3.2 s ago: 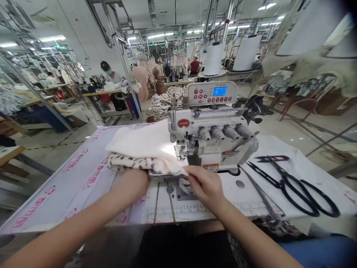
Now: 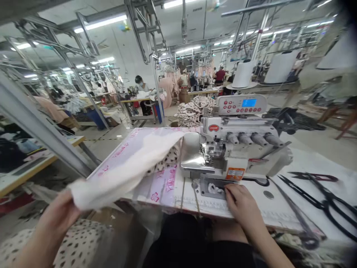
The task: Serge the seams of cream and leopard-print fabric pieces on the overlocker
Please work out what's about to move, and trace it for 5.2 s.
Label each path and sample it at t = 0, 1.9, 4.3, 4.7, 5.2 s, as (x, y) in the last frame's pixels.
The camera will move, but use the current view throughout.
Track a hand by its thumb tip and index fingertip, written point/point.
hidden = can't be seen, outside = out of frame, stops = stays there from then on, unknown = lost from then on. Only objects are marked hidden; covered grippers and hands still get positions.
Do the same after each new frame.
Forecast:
joined cream and leopard-print piece: hidden (137, 215) (138, 202) (138, 203) (108, 259)
right hand: (226, 190)/(223, 189) (181, 193)/(183, 186) (182, 169)/(195, 178) (188, 165)/(198, 173) (106, 197)/(117, 203)

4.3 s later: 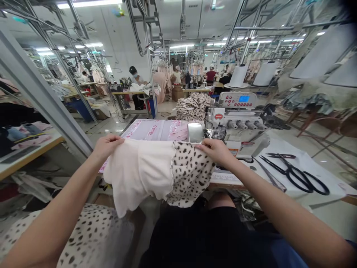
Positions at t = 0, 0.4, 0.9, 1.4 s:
joined cream and leopard-print piece: (162, 171) (164, 171) (160, 196) (142, 191)
right hand: (197, 145)/(208, 151) (203, 142)/(209, 148) (155, 155)/(163, 160) (176, 175)/(172, 177)

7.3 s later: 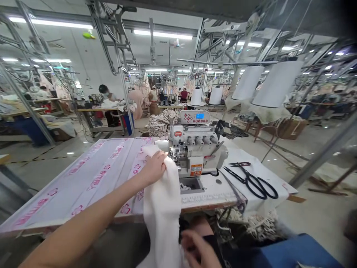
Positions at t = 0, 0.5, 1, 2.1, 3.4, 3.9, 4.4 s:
cream fabric panel: (163, 205) (153, 202) (151, 207) (134, 208) hidden hidden (160, 193)
left hand: (162, 164)/(169, 155) (163, 160)/(166, 159) (148, 161)/(154, 160) (146, 158)/(148, 158) unknown
right hand: (185, 252)/(181, 238) (159, 210)/(161, 212) (162, 216)/(164, 220) (145, 236)/(144, 236) outside outside outside

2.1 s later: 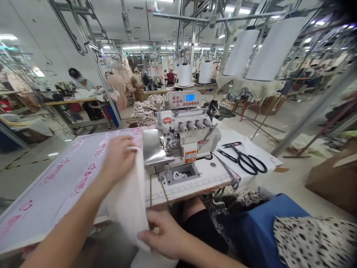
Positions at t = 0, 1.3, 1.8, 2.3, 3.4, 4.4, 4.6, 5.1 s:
cream fabric panel: (129, 205) hidden hidden (156, 187) stops
leopard-print piece with white-trimmed ears: (315, 242) (315, 242) (349, 262) outside (217, 264) outside outside outside
right hand: (141, 238)/(140, 239) (278, 236)/(277, 235) outside outside/(266, 262) (219, 260)/(215, 243) (261, 242)/(269, 247) (260, 244)/(263, 246) (266, 251)/(272, 256)

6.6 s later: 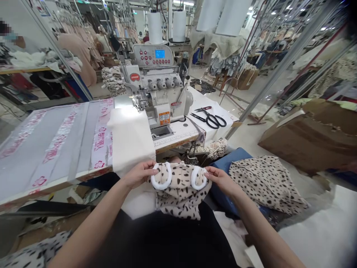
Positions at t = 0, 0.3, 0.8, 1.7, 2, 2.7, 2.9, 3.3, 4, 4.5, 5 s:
cream fabric panel: (132, 143) (132, 143) (132, 143) (132, 143) (132, 143) (132, 143) (132, 143) (132, 143) (132, 143) (132, 143) (151, 133)
leopard-print piece with white-trimmed ears: (180, 189) (177, 189) (153, 208) (164, 207) (167, 205) (162, 206) (114, 195) outside (107, 162) (94, 153) (126, 146)
left hand: (159, 171)/(158, 169) (156, 170)/(155, 167) (154, 163)/(156, 168) (175, 152)/(175, 168) (181, 150)/(182, 170) (157, 172)/(159, 165) (72, 121)/(91, 119) unknown
right hand: (205, 174)/(203, 173) (204, 176)/(202, 175) (163, 255)/(156, 240) (165, 245)/(159, 235) (167, 249)/(160, 233) (176, 244)/(168, 236) (155, 227)/(148, 229) (102, 84)/(75, 73) (149, 161)/(135, 157) (129, 167)/(126, 168) (150, 150)/(149, 151)

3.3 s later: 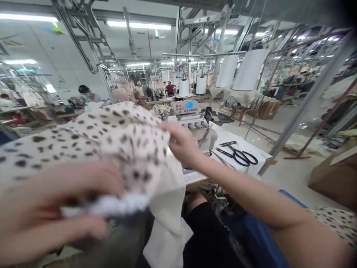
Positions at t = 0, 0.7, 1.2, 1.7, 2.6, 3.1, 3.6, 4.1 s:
cream fabric panel: (169, 201) (169, 201) (169, 201) (187, 159) (183, 168) (192, 173) (189, 172) (193, 173)
leopard-print piece with white-trimmed ears: (100, 153) (148, 193) (146, 183) (165, 179) (165, 179) (167, 178) stops
right hand: (167, 137)/(155, 132) (184, 196)/(172, 190) (170, 201)/(167, 201) (185, 184)/(183, 186) (175, 202)/(180, 204) (182, 157)/(175, 152) (179, 154)/(175, 149) (180, 173)/(187, 178)

